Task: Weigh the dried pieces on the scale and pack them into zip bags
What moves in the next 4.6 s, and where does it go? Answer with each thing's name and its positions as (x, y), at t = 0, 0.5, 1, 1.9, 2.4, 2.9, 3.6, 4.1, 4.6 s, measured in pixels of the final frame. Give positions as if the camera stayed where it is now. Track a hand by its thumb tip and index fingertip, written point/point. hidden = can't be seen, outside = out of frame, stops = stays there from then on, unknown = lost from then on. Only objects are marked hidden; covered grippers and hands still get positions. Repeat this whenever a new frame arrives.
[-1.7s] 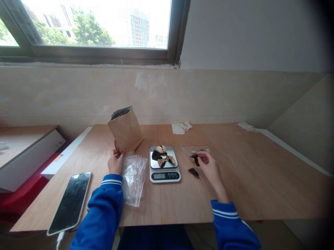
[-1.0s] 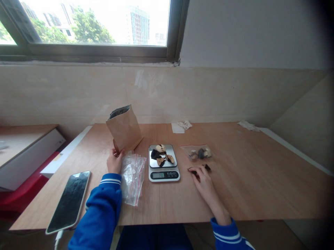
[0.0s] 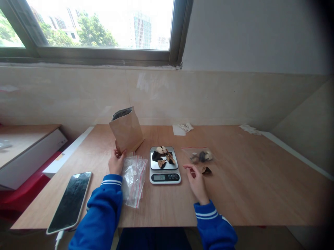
dark curled dried piece: (207, 171) (207, 171) (207, 171) (207, 171) (207, 171) (198, 171) (171, 161) stops
long tan and black dried piece: (171, 160) (171, 160) (171, 160) (197, 163) (218, 169) stops
left hand: (126, 151)/(121, 151) (126, 151)/(121, 151) (126, 151)/(121, 151) (126, 151)/(121, 151) (126, 151)/(121, 151) (126, 151)/(121, 150) (126, 151)/(121, 151) (115, 154)/(111, 148) (130, 173)/(139, 171)
right hand: (187, 168)/(184, 167) (186, 174)/(182, 173) (186, 174)/(182, 174) (204, 168)/(204, 166) (220, 173)/(222, 169) (198, 173)/(198, 167) (173, 162)/(173, 155) (195, 178)/(191, 173) (195, 179)/(191, 176)

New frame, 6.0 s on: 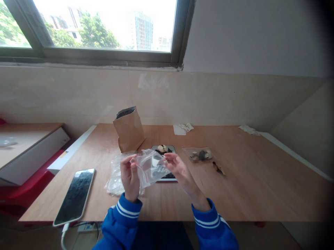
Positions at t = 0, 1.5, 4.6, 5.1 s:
clear zip bag with red seal: (150, 167) hidden (141, 167) (142, 166)
pale round dried piece: (163, 149) (163, 149) (147, 146) (142, 151)
right hand: (169, 163)/(165, 157) (163, 156)/(159, 153) (142, 149)/(145, 144) (140, 154)/(143, 148)

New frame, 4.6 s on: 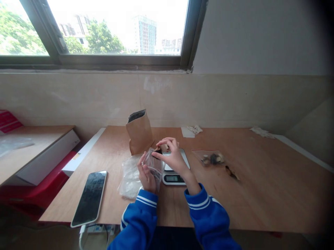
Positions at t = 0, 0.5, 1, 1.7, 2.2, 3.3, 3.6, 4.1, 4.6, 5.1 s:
clear zip bag with red seal: (153, 169) (154, 168) (149, 167) (153, 171) (162, 171) (188, 182) (181, 184) (175, 182) stops
pale round dried piece: (161, 149) (156, 153) (152, 155) (152, 164) hidden (179, 182) hidden hidden hidden hidden
left hand: (145, 165)/(143, 156) (144, 165)/(144, 155) (137, 166)/(139, 155) (136, 170)/(141, 159) (147, 176)/(145, 159) (146, 165)/(150, 168) (166, 169)/(168, 169) (158, 166)/(160, 170) (155, 169)/(156, 168) (160, 175)/(158, 168)
right hand: (155, 152)/(157, 146) (154, 156)/(155, 150) (160, 156)/(154, 155) (159, 159)/(152, 163) (164, 168)/(165, 161) (203, 173)/(196, 173) (195, 175)/(187, 174) (192, 175)/(185, 173) (194, 178)/(189, 176) (196, 177)/(190, 173)

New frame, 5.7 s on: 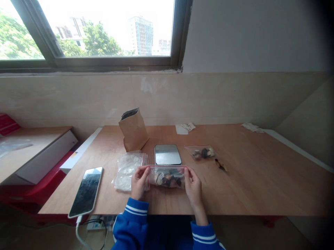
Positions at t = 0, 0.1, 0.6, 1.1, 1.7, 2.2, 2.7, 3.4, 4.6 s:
left hand: (150, 169)/(149, 168) (150, 169)/(150, 168) (152, 171)/(152, 170) (152, 171)/(152, 171) (156, 173)/(155, 173) (158, 175)/(157, 173) (158, 175)/(158, 174) (159, 176)/(159, 174) (165, 178)/(163, 176)
right hand: (186, 170)/(181, 169) (186, 170)/(182, 170) (181, 171)/(179, 170) (182, 172)/(181, 171) (179, 173)/(178, 172) (180, 174)/(174, 172) (177, 173)/(176, 174) (174, 177)/(172, 174) (173, 177)/(171, 168)

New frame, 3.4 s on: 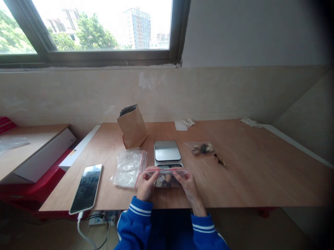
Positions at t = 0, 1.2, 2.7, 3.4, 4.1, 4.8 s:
clear zip bag with red seal: (166, 178) (167, 178) (166, 178) (172, 177) (205, 153) (207, 156)
left hand: (158, 172)/(158, 170) (164, 173)/(162, 172) (165, 173)/(165, 172) (162, 164)/(170, 170) (131, 156)/(134, 156) unknown
right hand: (174, 173)/(171, 169) (173, 173)/(171, 164) (168, 172)/(166, 173) (185, 164)/(174, 169) (217, 144)/(225, 142) (226, 158)/(224, 157)

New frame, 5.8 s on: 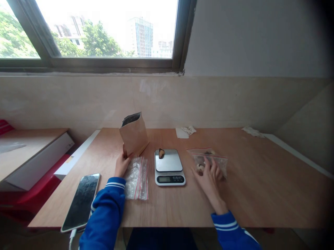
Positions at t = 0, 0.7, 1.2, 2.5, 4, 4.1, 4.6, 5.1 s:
brown paper pouch: (134, 135) (145, 151) (149, 159) (147, 157) (138, 140) stops
right hand: (195, 167)/(203, 157) (157, 162)/(147, 160) (140, 163)/(138, 156) (140, 160)/(137, 154) (174, 152)/(173, 149) (173, 152)/(173, 149) (177, 150)/(175, 147) (165, 158)/(167, 152)

